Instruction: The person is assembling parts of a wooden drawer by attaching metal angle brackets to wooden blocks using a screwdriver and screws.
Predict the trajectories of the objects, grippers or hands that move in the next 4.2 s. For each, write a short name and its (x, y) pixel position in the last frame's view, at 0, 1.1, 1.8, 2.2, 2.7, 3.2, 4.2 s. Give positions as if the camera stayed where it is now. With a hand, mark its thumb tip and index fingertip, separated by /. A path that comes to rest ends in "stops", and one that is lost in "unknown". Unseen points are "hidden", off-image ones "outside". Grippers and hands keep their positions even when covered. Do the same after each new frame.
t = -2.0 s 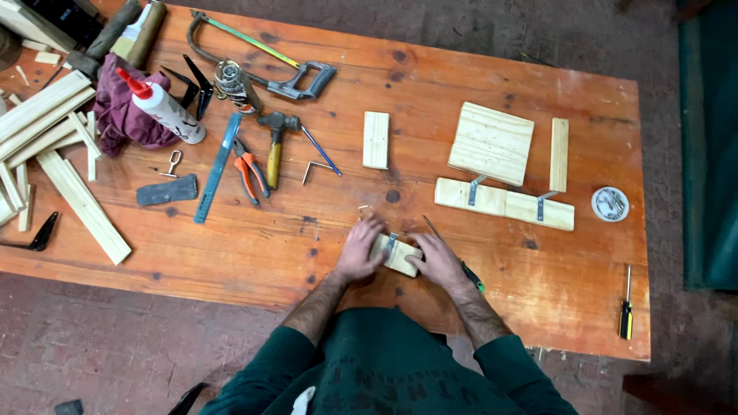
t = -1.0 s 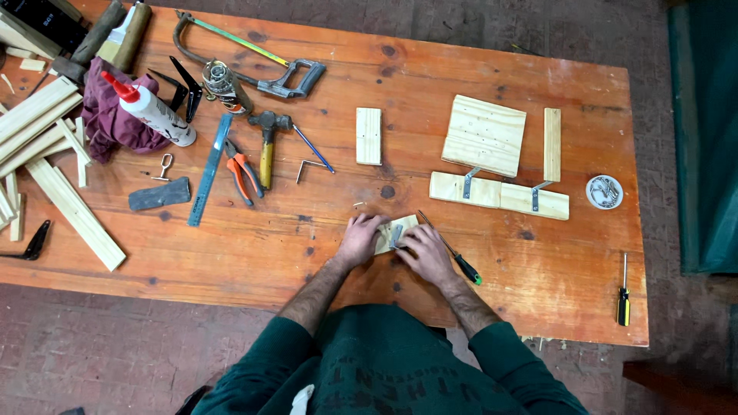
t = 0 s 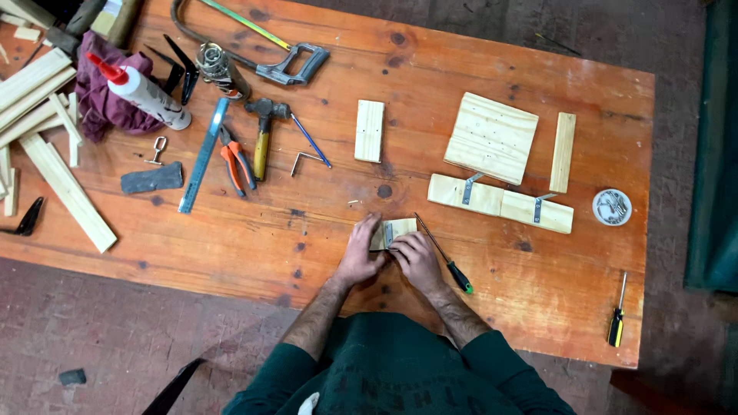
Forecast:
left hand: (383, 255)/(382, 216) (388, 255)/(391, 229) stops
right hand: (390, 249)/(390, 247) (389, 253)/(388, 251) (387, 257)/(394, 241) (388, 256)/(394, 243) (388, 256)/(394, 242) (389, 255)/(393, 241) (431, 249)/(433, 243)

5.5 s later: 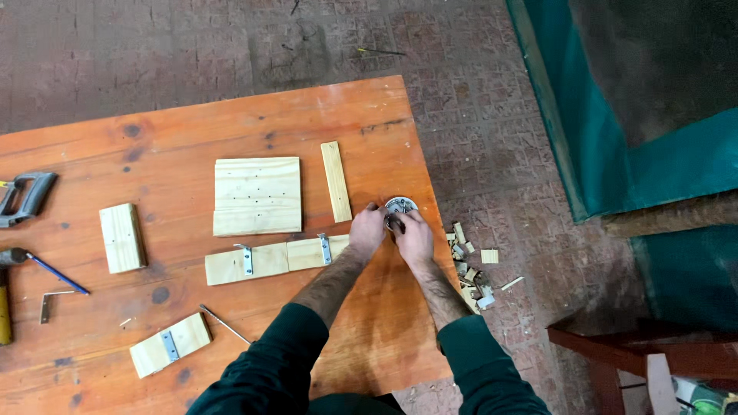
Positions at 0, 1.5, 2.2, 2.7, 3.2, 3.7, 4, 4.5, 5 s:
small metal screw: hidden (418, 224) (417, 230) (418, 230) (418, 232) (420, 234) (381, 241) (294, 258) hidden
left hand: (383, 222)/(385, 216) (397, 225)/(399, 220) (396, 224)/(401, 212) (396, 224)/(398, 210) (402, 227)/(399, 213) (401, 220)/(409, 211) (398, 227)/(401, 223) (284, 269)/(278, 265) (141, 328)/(134, 325)
right hand: (393, 224)/(391, 216) (418, 225)/(417, 223) (419, 232)/(419, 230) (421, 233)/(419, 230) (421, 235)/(419, 232) (422, 235)/(421, 233) (406, 226)/(406, 232) (300, 261)/(296, 247) (172, 312)/(169, 306)

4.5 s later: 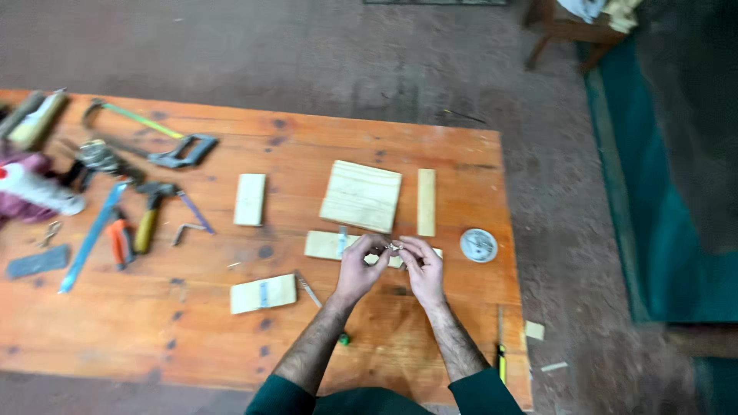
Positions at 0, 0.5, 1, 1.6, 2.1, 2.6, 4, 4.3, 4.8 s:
green and black screwdriver: (319, 307) (319, 307) (319, 307) hidden hidden hidden (304, 284) (235, 272) (205, 275)
small metal screw: (395, 247) hidden hidden hidden (253, 285) (262, 289) hidden hidden hidden
small metal screw: (386, 244) hidden hidden hidden (186, 273) stops
left hand: (389, 251)/(389, 245) (285, 257)/(285, 251) (228, 261)/(224, 255) (233, 279)/(233, 271) (262, 293)/(261, 286) (267, 294)/(264, 285) (262, 291)/(259, 287) stops
right hand: (400, 250)/(400, 237) (297, 258)/(298, 252) (266, 258)/(267, 251) (260, 288)/(255, 283) (255, 290)/(253, 285) (257, 295)/(255, 287) (316, 296)/(324, 283) (262, 274)/(266, 259) (230, 277)/(232, 264)

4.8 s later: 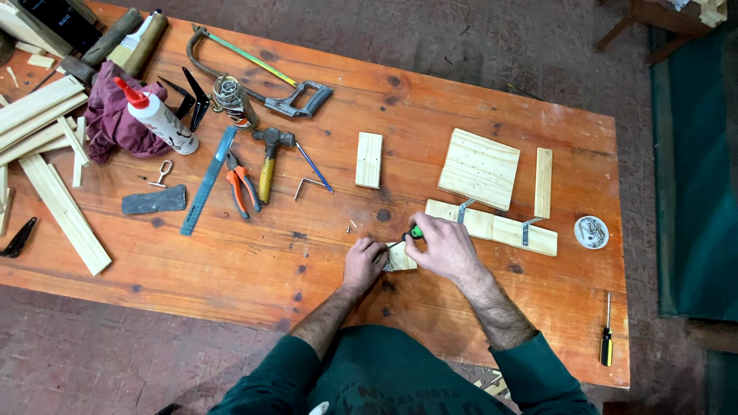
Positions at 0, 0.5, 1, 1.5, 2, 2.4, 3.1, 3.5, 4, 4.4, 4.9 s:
green and black screwdriver: (408, 235) (406, 233) (406, 233) (398, 238) (394, 234) (401, 231) (399, 230) (399, 225) (393, 242) stops
right hand: (408, 238)/(411, 226) (404, 236)/(408, 226) (402, 234)/(407, 225) (395, 242)/(401, 233) (390, 243)/(391, 227) (388, 230)/(409, 223) (395, 236)/(401, 224) (388, 241)/(378, 222) (399, 241)/(406, 230) (401, 243)/(395, 230) (395, 247)/(394, 225)

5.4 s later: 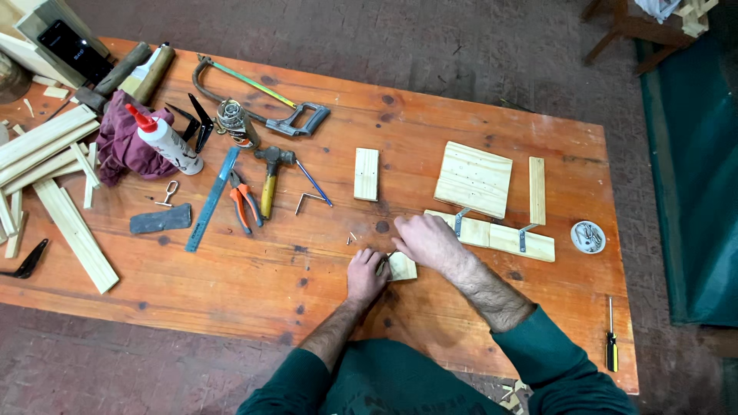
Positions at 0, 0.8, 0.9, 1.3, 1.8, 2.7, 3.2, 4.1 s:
right hand: (397, 240)/(406, 232) (401, 252)/(396, 231) (399, 249)/(397, 236) (399, 248)/(405, 239) (395, 244)/(405, 244) (408, 254)/(395, 231) (395, 252)/(395, 244) (393, 258)/(390, 250)

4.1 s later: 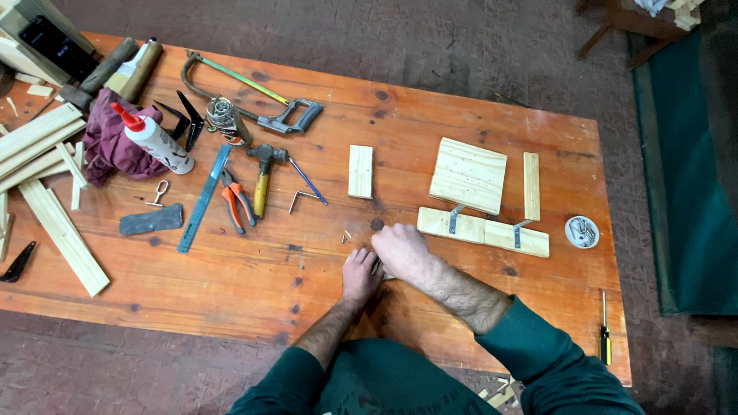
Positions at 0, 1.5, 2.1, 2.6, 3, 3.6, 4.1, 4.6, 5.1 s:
right hand: (388, 258)/(385, 249) (380, 251)/(388, 232) (393, 239)/(396, 243) (390, 242)/(393, 240) (390, 252)/(395, 260) (386, 249)/(389, 257) (390, 252)/(392, 252) (392, 251)/(396, 257) (396, 249)/(395, 255)

